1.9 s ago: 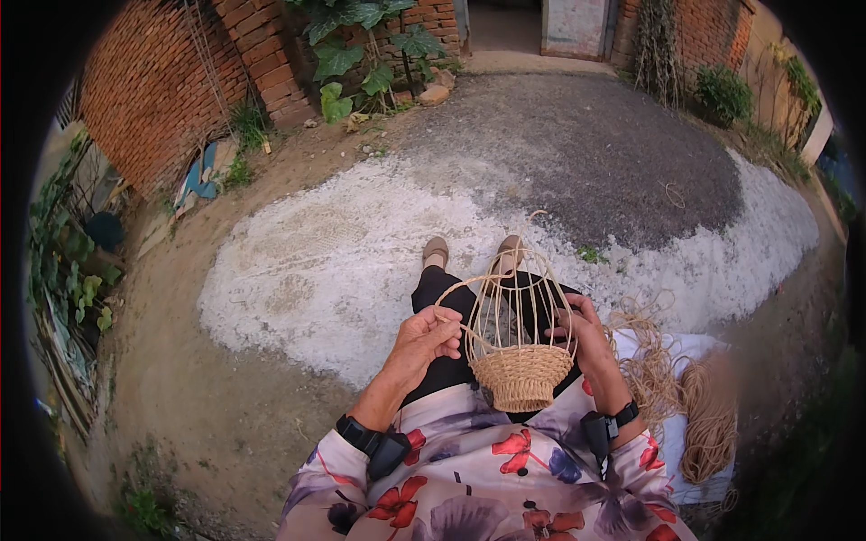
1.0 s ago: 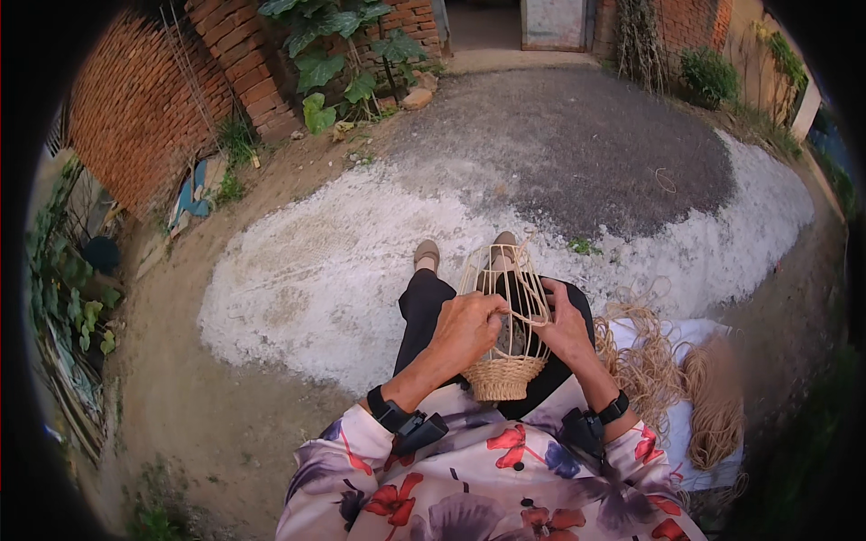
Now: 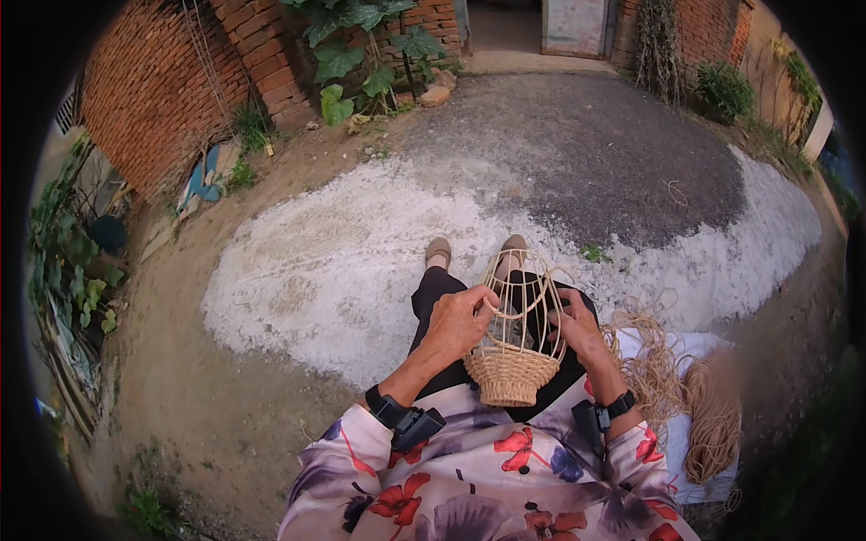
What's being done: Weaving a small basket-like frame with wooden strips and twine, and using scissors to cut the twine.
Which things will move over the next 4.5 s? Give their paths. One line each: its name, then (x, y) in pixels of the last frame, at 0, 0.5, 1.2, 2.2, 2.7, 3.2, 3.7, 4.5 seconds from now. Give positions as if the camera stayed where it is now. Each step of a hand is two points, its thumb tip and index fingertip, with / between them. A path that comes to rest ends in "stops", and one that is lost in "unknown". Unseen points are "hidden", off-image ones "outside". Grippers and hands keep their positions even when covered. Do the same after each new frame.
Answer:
short weaving strand of twine: (511, 315) (459, 324) (492, 311) (517, 341) (529, 348) (554, 325) (538, 328) (526, 338)
left hand: (490, 308)/(488, 302) (441, 334)/(438, 336) (469, 321)/(468, 322) (487, 334)/(487, 332) (490, 323)/(490, 321) (491, 328)/(492, 317) (498, 336)/(501, 322) (489, 344)/(483, 326)
right hand: (552, 317)/(557, 294) (556, 317)/(558, 295) (565, 320)/(567, 292) (545, 369)/(555, 368) (551, 380)/(529, 385) (559, 329)/(555, 324) (536, 325)/(541, 308) (543, 323)/(539, 314)

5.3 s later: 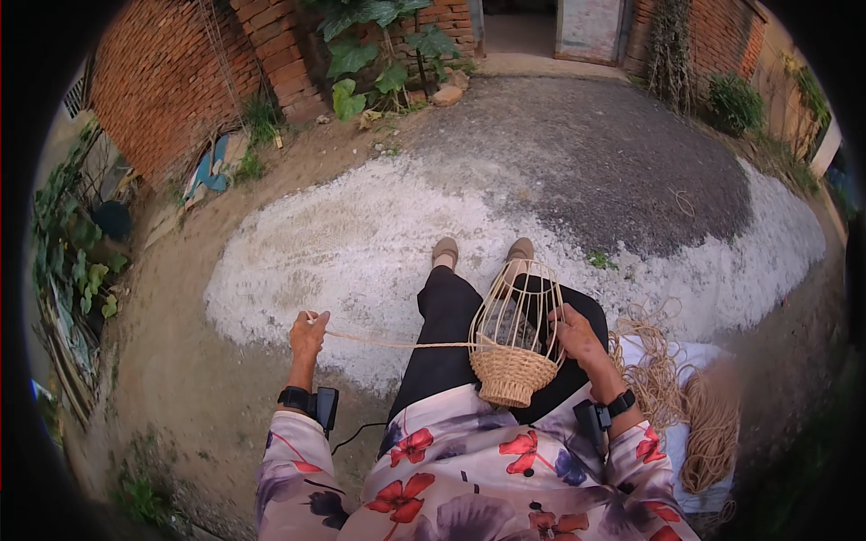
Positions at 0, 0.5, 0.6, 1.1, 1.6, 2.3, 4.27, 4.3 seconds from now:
loose tangle of twine: (652, 376) (652, 376) (652, 376) (652, 376) (652, 376) (652, 376) (631, 383) (634, 385)
short weaving strand of twine: (399, 345) (430, 341) (435, 330) (440, 305) (437, 296) (439, 317) (479, 321) (482, 321)
left hand: (317, 321)/(311, 322) (478, 364)/(476, 356) (488, 352)/(482, 345) (499, 335)/(484, 325) (491, 339)/(494, 314) (447, 337)/(441, 337) (498, 349)/(495, 347) (498, 351)/(495, 348)
right hand: (549, 321)/(545, 316) (549, 319)/(546, 321) (547, 316)/(545, 320) (548, 317)/(545, 321) (548, 318)/(545, 323) (546, 317)/(545, 322) (599, 361)/(595, 367) (604, 360)/(598, 367)

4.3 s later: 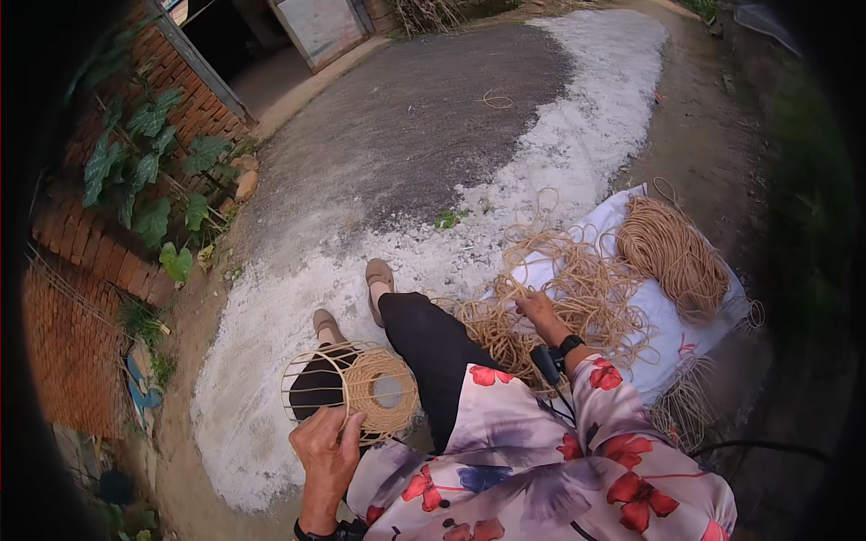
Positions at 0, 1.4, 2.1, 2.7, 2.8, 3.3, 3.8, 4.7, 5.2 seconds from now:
loose tangle of twine: (558, 304) (554, 317) (554, 317) (554, 317) (554, 317) (554, 317) (554, 317) (553, 313) (568, 281)
short weaving strand of twine: (345, 392) (334, 442) stops
long strand of twine: hidden (388, 245) (585, 298) (229, 381) (241, 369) (262, 365) (377, 257) (275, 347) (343, 316)
left hand: (357, 419)/(352, 419) (168, 350)/(182, 357) (152, 458)/(154, 454) (176, 362)/(191, 356) (186, 358)/(204, 347) (197, 365)/(177, 337) (186, 334)/(196, 354) (179, 402)/(187, 410) (262, 391)/(269, 400)
right hand: (516, 303)/(517, 311) (601, 167)/(600, 174) (739, 27)/(727, 13) (384, 238)/(377, 180) (276, 351)/(248, 258) (348, 288)/(366, 299) (556, 200)/(553, 201) (486, 359)/(469, 362) (543, 279)/(545, 269)

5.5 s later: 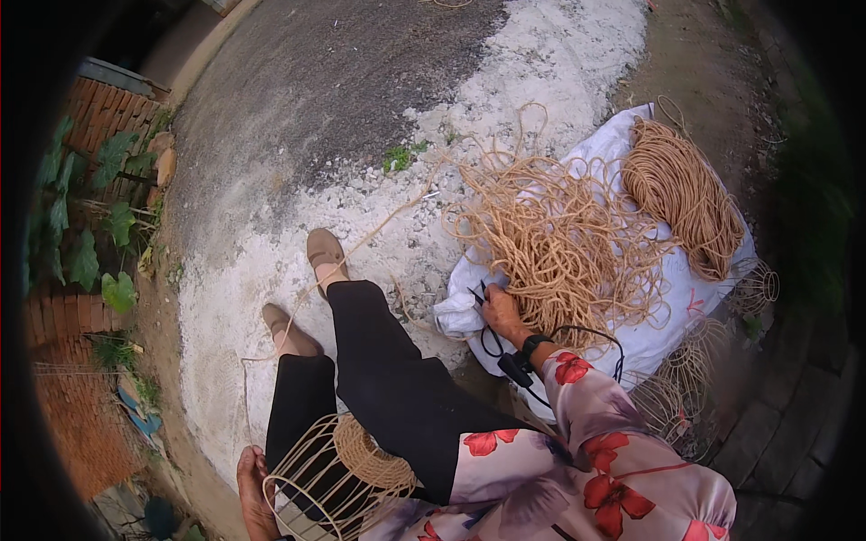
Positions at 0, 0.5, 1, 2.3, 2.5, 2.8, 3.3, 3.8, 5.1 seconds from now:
black metal scissors: (483, 303) (481, 316) (400, 470) outside outside outside (623, 261) (710, 228) (578, 226)
loose tangle of twine: (558, 243) (558, 243) (558, 243) (558, 243) (558, 243) (558, 243) (558, 243) (558, 243) (539, 264)
long strand of twine: (284, 331) (271, 351) (242, 420) outside outside (239, 449) hidden hidden hidden
long strand of twine: hidden hidden hidden hidden hidden hidden hidden (393, 323) (321, 433)
left hand: (245, 449)/(256, 453) (248, 444)/(257, 444) (246, 476)/(252, 472) outside outside/(267, 520) (273, 456)/(288, 461) (191, 484)/(184, 474) (214, 490)/(198, 468) (150, 519)/(158, 522)
right hand: (483, 304)/(487, 296) (482, 317)/(486, 311) (420, 452)/(428, 444) outside outside outside/(417, 539) (606, 265)/(613, 261) (661, 228)/(661, 197) (582, 235)/(585, 213)

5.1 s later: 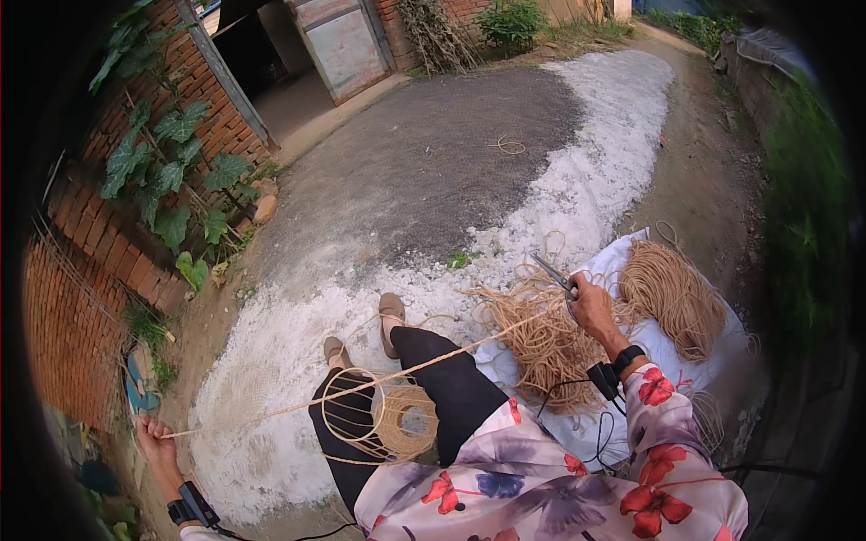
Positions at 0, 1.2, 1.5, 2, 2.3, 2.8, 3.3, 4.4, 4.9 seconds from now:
black metal scissors: (563, 283) (567, 234) (556, 247) (531, 307) (480, 332) (579, 254) (676, 257) (335, 454) (382, 419)
loose tangle of twine: (548, 338) (538, 322) (532, 324) (530, 346) (540, 335) (533, 314) (556, 334) stops
long strand of twine: (372, 383) (429, 444) (461, 437) (404, 357) (411, 366) (411, 333) (227, 389) (245, 289) (346, 382)
left hand: (134, 414)/(142, 421) (246, 388)/(242, 389) (457, 335)/(437, 282) (366, 356)/(369, 379) (374, 370)/(380, 390) (312, 369)/(316, 390) (123, 454)/(119, 457) (220, 366)/(233, 364) (370, 427)/(373, 434)
right hand: (570, 298)/(572, 283) (572, 259)/(573, 238) (556, 272)/(555, 248) (528, 333)/(542, 310) (477, 365)/(497, 339) (571, 271)/(580, 263) (667, 267)/(675, 266) (351, 477)/(347, 450) (387, 443)/(381, 425)

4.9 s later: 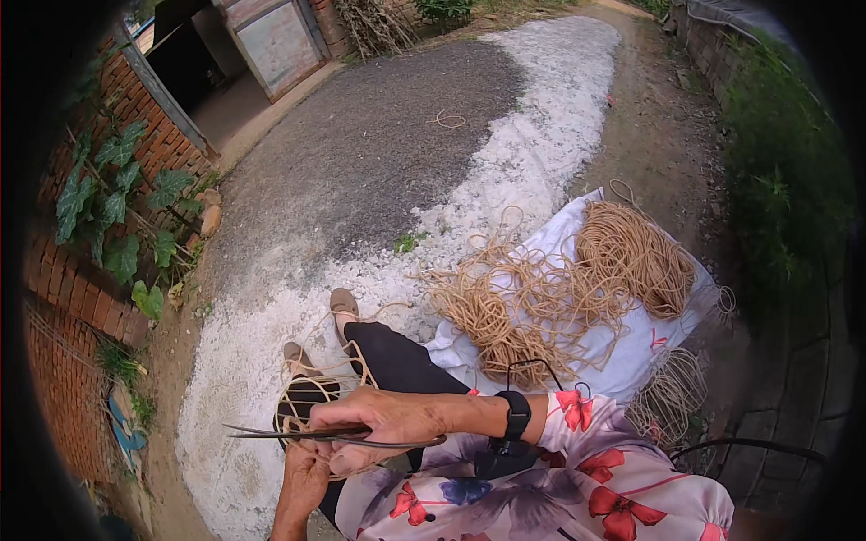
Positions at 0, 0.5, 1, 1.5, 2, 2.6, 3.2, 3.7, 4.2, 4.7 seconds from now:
black metal scissors: (332, 434) (598, 288) (570, 288) (473, 295) (538, 254) (409, 319) (425, 322) (593, 213) (627, 238) (566, 276)
loose tangle of twine: (511, 308) (511, 308) (511, 308) (511, 308) (503, 314) (503, 299) (489, 306) (504, 299) (508, 317) (508, 316)
long strand of twine: (300, 392) (168, 464) hidden hidden hidden hidden hidden hidden hidden hidden
long strand of twine: hidden hidden hidden (384, 353) (315, 373) (403, 341) (388, 366) (309, 324) (223, 413) (252, 382)
left hand: (330, 437)/(336, 444) (152, 529)/(147, 531) (199, 477)/(197, 470) (331, 371)/(337, 369) (100, 446)/(97, 447) (403, 361)/(392, 345) (371, 381)/(369, 382) (189, 390)/(196, 400) (133, 518)/(140, 524) (178, 532)/(184, 539)
right hand: (338, 461)/(334, 439) (572, 294)/(585, 293) (534, 294)/(543, 285) (432, 334)/(442, 288) (544, 273)/(546, 260) (425, 339)/(426, 314) (443, 332)/(437, 314) (580, 227)/(584, 219) (626, 242)/(634, 238) (558, 288)/(565, 282)

